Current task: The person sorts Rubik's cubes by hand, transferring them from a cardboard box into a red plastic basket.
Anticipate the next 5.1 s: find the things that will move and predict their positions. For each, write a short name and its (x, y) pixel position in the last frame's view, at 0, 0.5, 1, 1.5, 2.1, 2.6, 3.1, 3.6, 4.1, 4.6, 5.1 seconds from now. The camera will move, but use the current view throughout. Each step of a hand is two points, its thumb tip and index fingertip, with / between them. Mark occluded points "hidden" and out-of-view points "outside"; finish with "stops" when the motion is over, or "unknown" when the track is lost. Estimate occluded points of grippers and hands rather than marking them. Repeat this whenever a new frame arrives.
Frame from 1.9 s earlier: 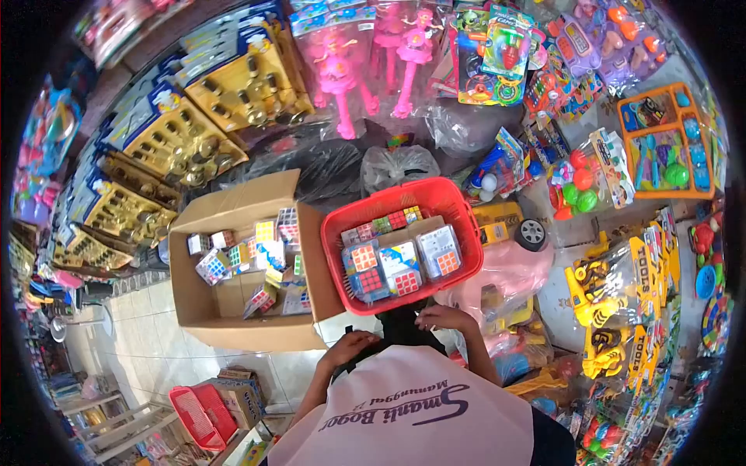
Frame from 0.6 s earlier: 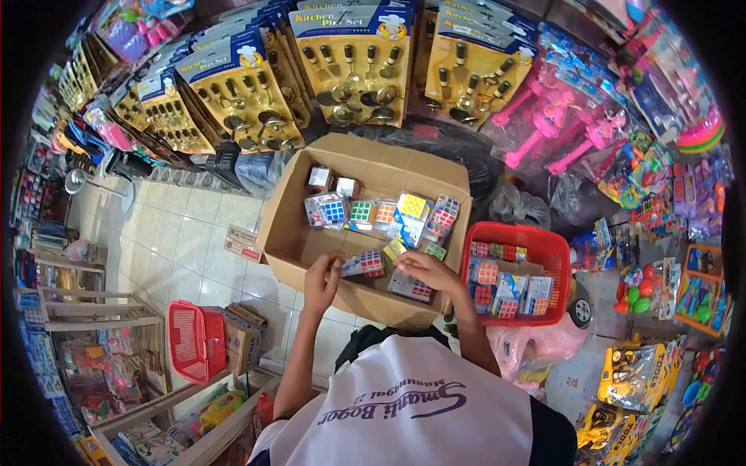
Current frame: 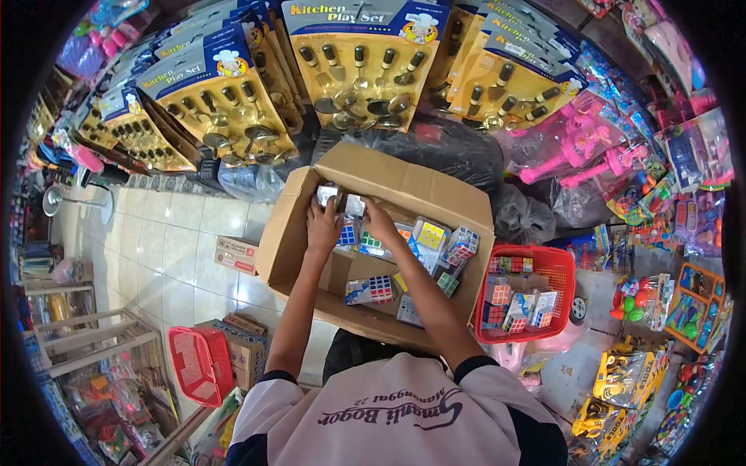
small boxed cube with white top: (326, 196) (339, 195) (325, 226) (326, 233) (323, 237) (345, 241) (370, 246) (395, 251) (480, 269) (539, 272) (539, 268)
small boxed cube with white top: (354, 206) (361, 202) (366, 209) (350, 223) (332, 239) (319, 228) (317, 229) (372, 255) (459, 263) (529, 265) (533, 262)
black-edged cube in plastic bag: hidden hidden (334, 195) (334, 195) (334, 195) (332, 196) (334, 196) (428, 266) (537, 285) (581, 272) (585, 268)
left hand: (340, 218)/(332, 197) (346, 204)/(334, 193) (321, 235)/(307, 207) (326, 237)/(323, 220) (323, 237)/(332, 228) (304, 225)/(317, 224) (303, 228)/(315, 224) (362, 256)/(371, 244) (453, 263)/(475, 256) (536, 265)/(545, 257) (540, 258)/(541, 257)
right hand: (365, 218)/(362, 201) (366, 214)/(368, 195) (383, 216)/(384, 213) (368, 239)/(372, 230) (344, 253)/(335, 223) (338, 216)/(345, 187) (335, 207)/(341, 185) (441, 275)/(432, 248) (526, 296)/(537, 267) (572, 287)/(578, 269) (584, 271)/(581, 267)

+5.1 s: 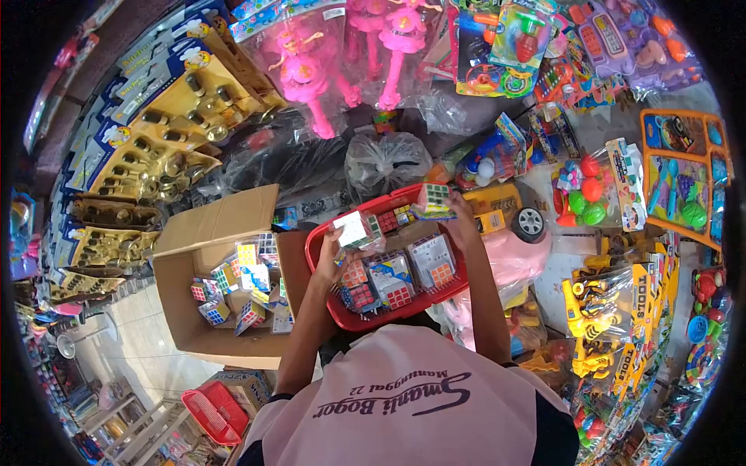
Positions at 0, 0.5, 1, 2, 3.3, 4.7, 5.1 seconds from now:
small boxed cube with white top: (352, 230) (369, 230) (381, 226) (389, 229) (374, 231) (379, 223) (369, 226)
black-edged cube in plastic bag: (436, 200) (424, 204) (422, 206) hidden (416, 212) stops
left hand: (336, 230)/(356, 221) (357, 229)/(369, 224) (375, 224)/(378, 220) (389, 230)/(384, 213) (373, 237)/(366, 220) (337, 242)/(342, 227) (337, 246)/(345, 230)
right hand: (447, 201)/(445, 197) (423, 210)/(428, 200) (424, 219)/(421, 202) (416, 219)/(424, 198) (379, 241)/(375, 217) (378, 228)/(384, 219) (366, 230)/(374, 218)

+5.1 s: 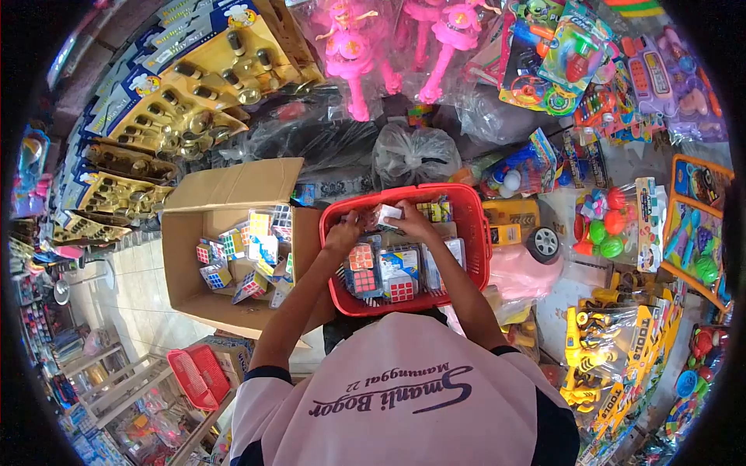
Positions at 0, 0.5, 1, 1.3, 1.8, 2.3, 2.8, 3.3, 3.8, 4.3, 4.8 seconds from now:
small boxed cube with white top: (388, 217) (386, 214) (376, 215) stops
left hand: (352, 231)/(363, 216) (360, 227)/(370, 209) (356, 230)/(363, 220) (352, 233)/(360, 224) (356, 230)/(365, 220) (420, 224)/(429, 216) (423, 225)/(428, 214) (422, 226)/(432, 214) (421, 226)/(430, 216) (422, 227)/(424, 222) (425, 222)/(425, 218)
right hand: (385, 220)/(394, 209) (381, 217)/(391, 207) (374, 224)/(379, 207) (371, 225)/(376, 210) (383, 222)/(391, 208) (443, 219)/(446, 203) (448, 209)/(451, 208) (449, 215)/(451, 211) (444, 213)/(445, 213) (448, 222)/(446, 220) (445, 224)/(443, 222)

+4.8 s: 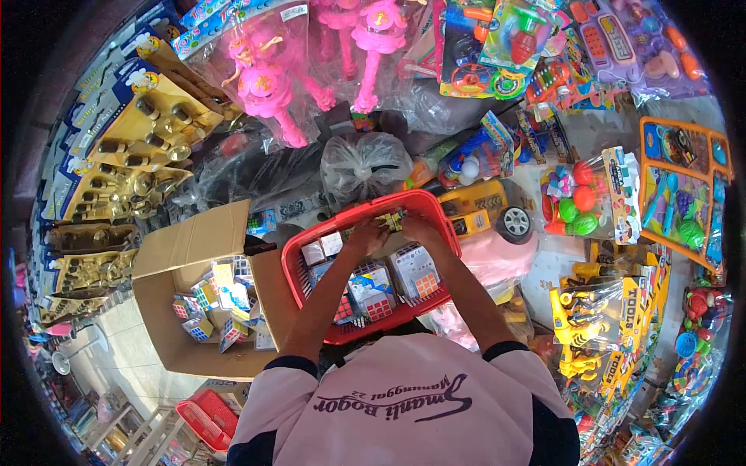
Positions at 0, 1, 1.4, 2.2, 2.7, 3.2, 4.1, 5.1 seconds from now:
bagged cube with red face: (242, 269) (242, 269) (242, 269) (242, 269) (247, 267) (245, 280) (228, 329) (217, 322)
bagged cube with green face: hidden hidden (266, 300) (266, 300) (266, 300) (266, 300) (266, 300) (235, 304)
left hand: (387, 234)/(386, 228) (344, 325)/(354, 319) (340, 376)/(347, 376) (226, 412)/(229, 405) (227, 311)/(219, 296) (220, 308)/(207, 289) (213, 350)/(206, 324) (205, 339)/(197, 318)
right hand: (408, 230)/(406, 227) (420, 283)/(415, 276) (377, 355)/(377, 357) (291, 402)/(296, 397) (236, 299)/(228, 275) (244, 302)/(236, 290) (226, 333)/(225, 321) (242, 316)/(232, 295)

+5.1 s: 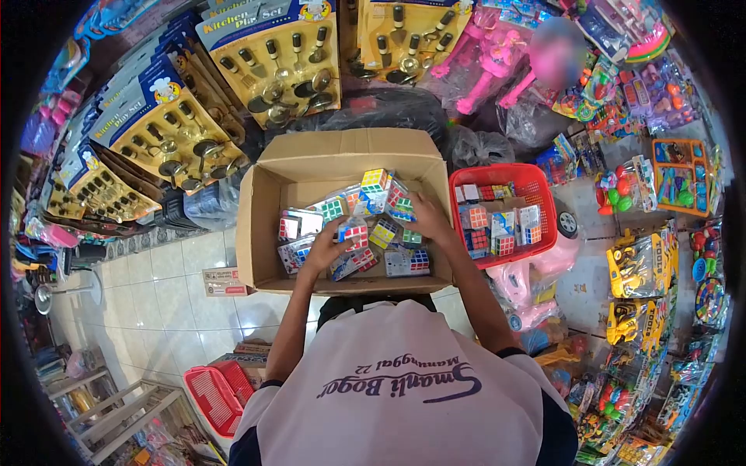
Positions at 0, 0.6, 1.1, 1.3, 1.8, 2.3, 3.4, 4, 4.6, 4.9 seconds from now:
bagged cube with red face: (354, 235) (392, 239) (466, 211) (483, 203) (482, 189) (482, 192) (515, 183) (499, 186) (487, 190) (489, 188)
bagged cube with green face: (403, 209) (427, 239) (502, 214) (514, 203) (489, 187) (484, 188) (512, 180) (494, 191) hidden hidden
left hand: (354, 241)/(345, 218) (395, 236)/(392, 215) (480, 203)/(469, 188) (501, 202)/(485, 179) (501, 187)/(484, 168) (499, 189)/(482, 172) (515, 189)/(516, 169) (487, 198)/(494, 185) (483, 201)/(491, 188) (481, 204)/(492, 186)
right hand: (407, 223)/(407, 198) (427, 255)/(426, 222) (508, 220)/(503, 198) (518, 215)/(518, 193) (494, 196)/(490, 178) (487, 193)/(486, 180) (520, 189)/(521, 170) (501, 190)/(514, 174) (491, 191)/(493, 185) (493, 191)/(492, 177)

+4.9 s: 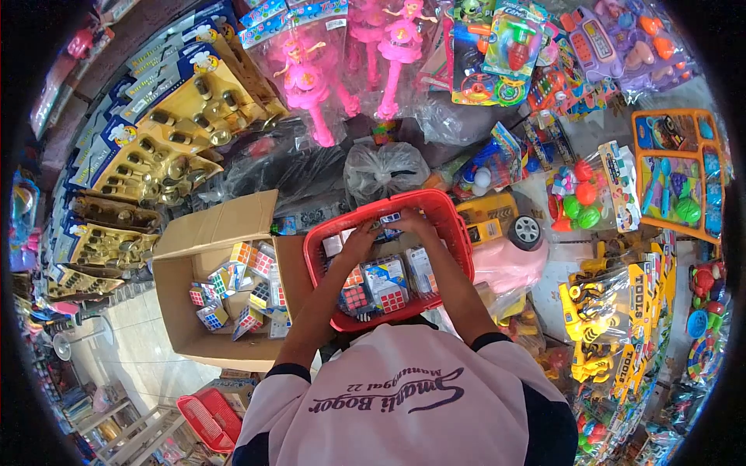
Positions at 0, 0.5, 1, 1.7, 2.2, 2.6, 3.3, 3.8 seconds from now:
blister-packed cube with blue face: (212, 318) (212, 318) (212, 318) (212, 318) (212, 318) (212, 318) (212, 317) (230, 309)
left hand: (371, 247)/(383, 224) (375, 250)/(383, 226) (374, 244)/(378, 223) (352, 372)/(356, 370) (319, 383)/(319, 379) (271, 393)/(270, 387) (201, 333)/(199, 325) (219, 326)/(213, 315)
right hand: (385, 230)/(390, 208) (387, 233)/(400, 217) (399, 220)/(403, 215) (377, 352)/(379, 353) (346, 361)/(349, 354) (297, 403)/(297, 398) (218, 332)/(219, 322) (222, 321)/(223, 297)

